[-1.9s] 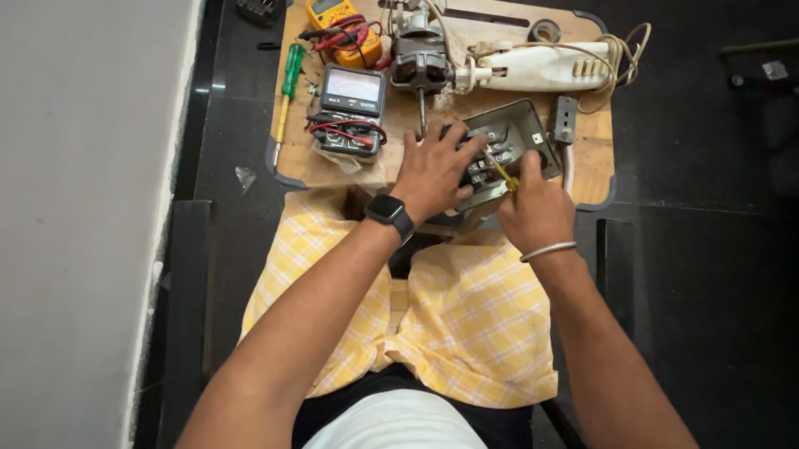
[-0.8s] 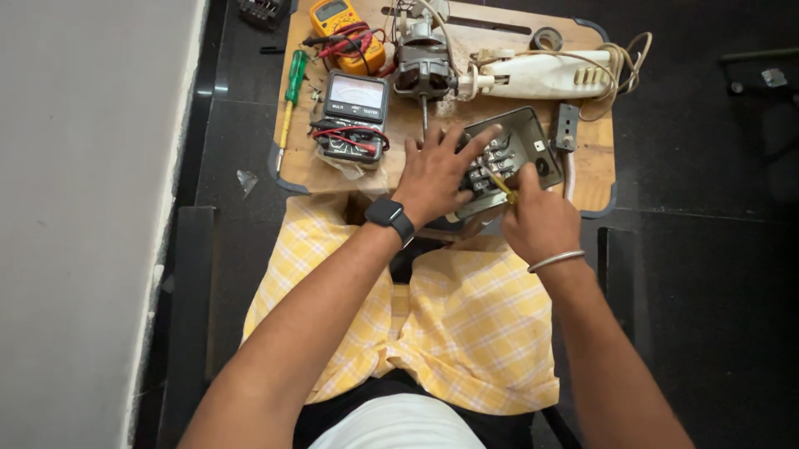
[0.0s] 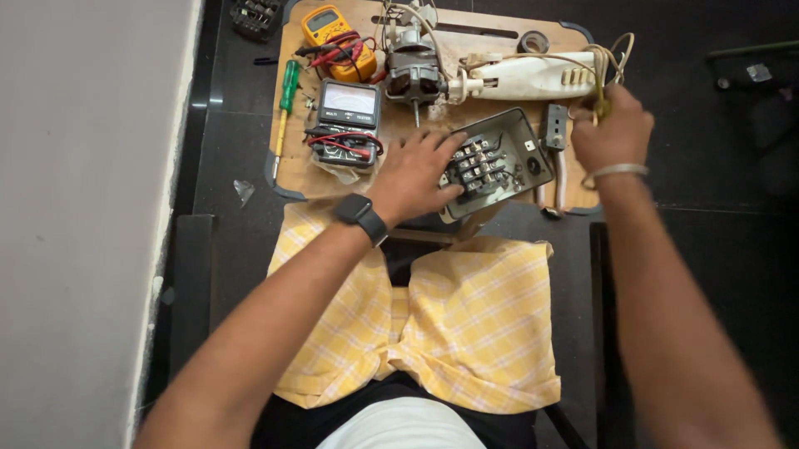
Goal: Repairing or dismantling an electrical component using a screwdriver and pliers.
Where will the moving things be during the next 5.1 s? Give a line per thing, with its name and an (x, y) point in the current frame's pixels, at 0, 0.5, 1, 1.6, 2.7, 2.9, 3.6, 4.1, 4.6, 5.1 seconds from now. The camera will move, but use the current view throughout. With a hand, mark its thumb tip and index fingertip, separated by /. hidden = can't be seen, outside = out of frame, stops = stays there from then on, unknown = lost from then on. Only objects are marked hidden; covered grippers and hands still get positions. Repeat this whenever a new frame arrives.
small yellow tester screwdriver: (601, 102) (567, 116) (581, 133) (536, 119) (491, 160) (490, 162) (496, 159) (515, 150) (552, 143) (293, 90)
open grey metal switch box: (491, 163) (491, 163) (481, 167) (481, 172) (476, 173) (477, 174) (474, 170) (476, 171) (479, 167) (475, 156)
dark grey contact block: (556, 127) (552, 116) (558, 112) (522, 154) (470, 159) (471, 160) (470, 159) (472, 157) (467, 162) (462, 135)
left hand: (457, 193)/(461, 131) (417, 164)/(413, 134) (419, 165)/(413, 146) (435, 209)/(422, 205) (429, 207)/(428, 190) (428, 207)/(429, 188) (429, 206)/(430, 186) (427, 227)/(466, 173) (426, 231)/(464, 175) (434, 195)/(440, 165)
right hand: (579, 113)/(585, 102) (542, 138)/(566, 126) (575, 113)/(566, 120) (521, 142)/(524, 144) (469, 178)/(495, 162) (469, 177)/(495, 163) (468, 176)/(490, 157) (508, 161)/(515, 159) (547, 152)/(546, 141) (300, 97)/(296, 89)

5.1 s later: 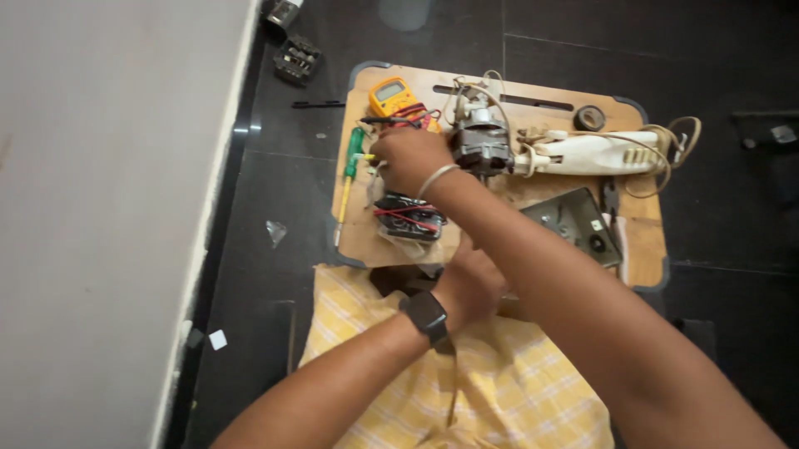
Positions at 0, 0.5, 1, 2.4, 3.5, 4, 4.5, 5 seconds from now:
small yellow tester screwdriver: (372, 157) (349, 151) (360, 126) (636, 237) (628, 226) (622, 225) (617, 228) (609, 233)
open grey metal switch box: (564, 239) (552, 231) (560, 233) (581, 236) stops
dark grey contact block: (564, 226) (548, 218) hidden (568, 227) stops
left hand: (520, 276)/(534, 250) (510, 275)/(518, 245) (499, 283)/(528, 255) (567, 260)/(555, 252) (567, 247)/(562, 273) (561, 238)/(559, 268) (550, 231)/(546, 252) (543, 245)/(539, 255)
right hand: (380, 164)/(375, 155) (369, 147)/(369, 146) (368, 151)/(372, 138) (591, 240)/(591, 239) (594, 242)/(588, 243) (592, 236)/(587, 240) (588, 241)/(583, 245) (581, 248)/(579, 250)

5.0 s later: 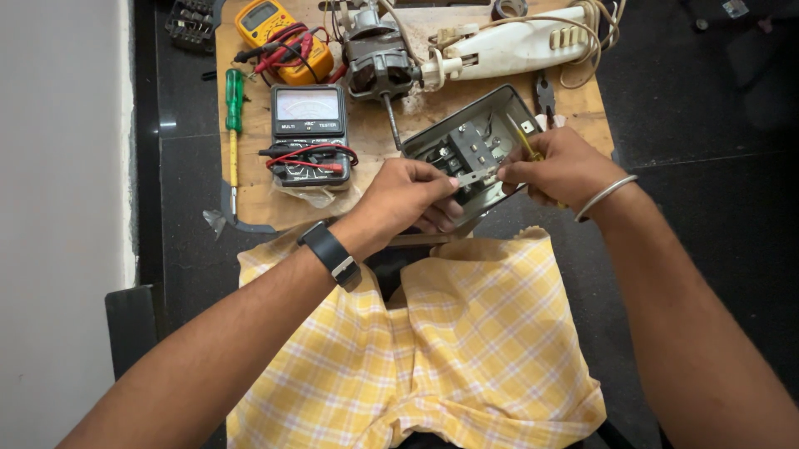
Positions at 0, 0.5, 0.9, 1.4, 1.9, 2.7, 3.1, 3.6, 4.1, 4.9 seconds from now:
small yellow tester screwdriver: (529, 148) (527, 148) (523, 153) (515, 165) (561, 119) (553, 126) (522, 146) (532, 134) (526, 140) (518, 145)
small flat metal strip: (474, 177) (472, 178) (469, 166) (467, 192) (529, 135) (530, 137) (486, 177) (483, 173) (481, 172) (480, 160)
left hand: (453, 180)/(455, 194) (451, 184)/(451, 197) (441, 145)/(441, 165) (461, 159)/(454, 182) (464, 191)/(456, 179) (462, 230)/(472, 186) (472, 205)/(475, 179) (474, 200)/(478, 197) (472, 204)/(470, 187) (463, 185)/(468, 170)
right hand: (501, 175)/(502, 177) (500, 175)/(502, 177) (495, 181)/(496, 185) (477, 188)/(472, 181) (518, 151)/(526, 145) (522, 152)/(529, 129) (490, 172)/(478, 135) (492, 160)/(493, 139) (485, 169)/(481, 137) (483, 167)/(486, 146)

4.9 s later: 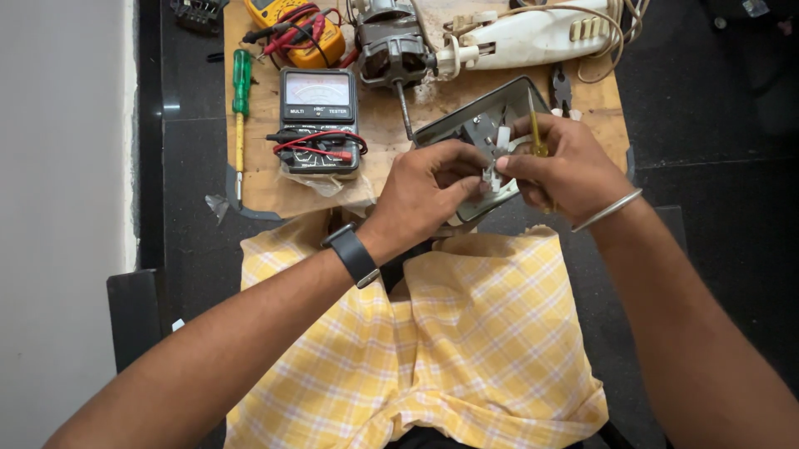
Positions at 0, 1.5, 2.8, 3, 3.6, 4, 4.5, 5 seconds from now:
small yellow tester screwdriver: (538, 142) (559, 127) (553, 109) (552, 106) (554, 108) (549, 106) (549, 109) (542, 113)
small flat metal strip: (498, 156) (508, 158) (529, 152) (527, 151) (533, 156) (529, 157) (526, 154) (528, 164)
left hand: (480, 181)/(486, 166) (499, 175)/(498, 197) (503, 165)/(489, 183) (502, 164)/(486, 189) (507, 166)/(494, 198) (505, 167)/(498, 198) (501, 166)/(480, 195) (507, 173)/(485, 199)
right hand: (501, 164)/(504, 142) (526, 143)/(522, 141) (525, 126)/(519, 123) (527, 125)/(520, 122) (529, 126)/(524, 123) (524, 129)/(520, 126) stops

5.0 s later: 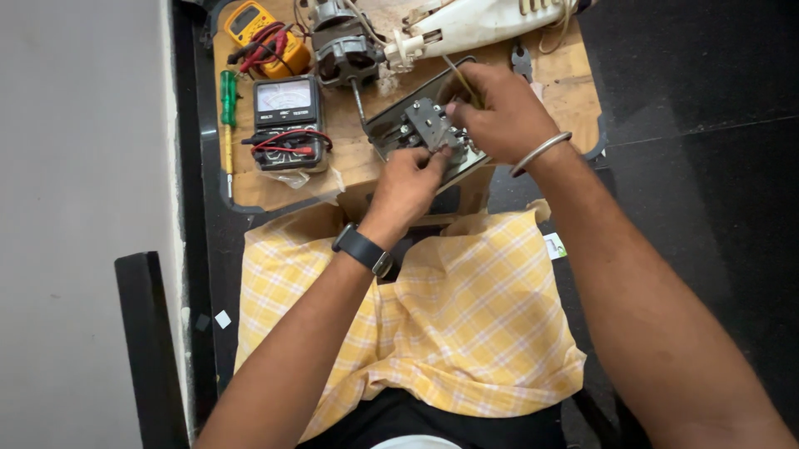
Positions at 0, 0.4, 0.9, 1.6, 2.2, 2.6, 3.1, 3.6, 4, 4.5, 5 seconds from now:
small yellow tester screwdriver: (467, 87) (477, 100) (476, 105) (481, 90) (489, 88) (485, 78) (480, 109) (484, 91) (462, 113) (463, 123) (458, 126)
open grey metal switch box: (432, 127) (431, 127) (432, 125) (431, 126) (432, 126) (430, 131) (430, 140) stops
small flat metal strip: (441, 136) (444, 139) (441, 141) (437, 141) (435, 142) (431, 150) stops
left hand: (448, 149)/(438, 176) (448, 150)/(435, 182) (446, 149)/(436, 177) (444, 148)/(435, 170) (444, 149)/(434, 172) (432, 174)/(419, 177) (427, 187)/(425, 156) (424, 222)/(437, 171) stops
right hand: (449, 105)/(448, 97) (458, 122)/(463, 108) (459, 128)/(473, 118) (460, 127)/(478, 115) (462, 124)/(481, 114) (492, 105)/(494, 59) (492, 115)/(490, 88) (498, 74)/(539, 28) (465, 92)/(484, 36) (462, 105)/(480, 79) (460, 107)/(468, 81)

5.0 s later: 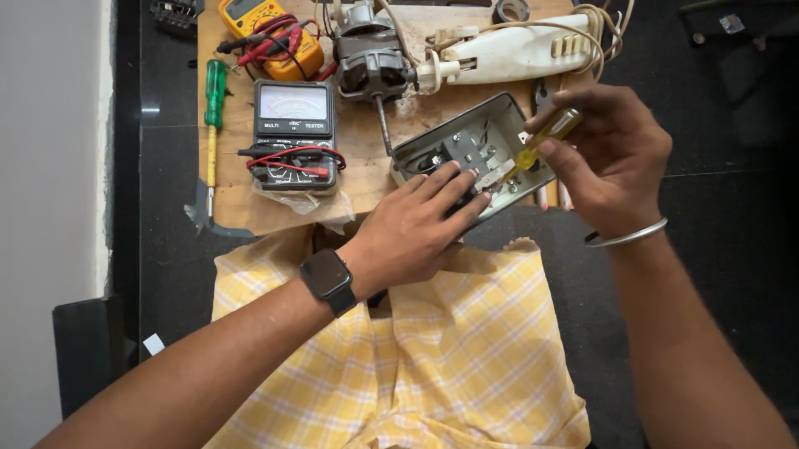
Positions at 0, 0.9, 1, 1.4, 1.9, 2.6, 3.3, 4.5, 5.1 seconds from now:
small yellow tester screwdriver: (534, 152) (562, 128) (539, 145) (540, 137) (529, 147) (539, 139) (534, 120) (540, 127) (523, 114)
left hand: (453, 243)/(483, 197) (480, 215)/(482, 181) (487, 190)/(483, 165) (516, 174)/(527, 150) (526, 176)/(525, 130) (538, 171)/(536, 129) (517, 148)/(516, 122) (519, 155)/(517, 128) (511, 143)/(507, 118)
right hand: (541, 132)/(556, 105) (539, 122)/(537, 123) (583, 103)/(549, 112) (494, 142)/(546, 118) (550, 130)/(555, 104) (523, 124)/(550, 100) (506, 126)/(555, 101) (505, 130)/(560, 98) (501, 140)/(552, 98)

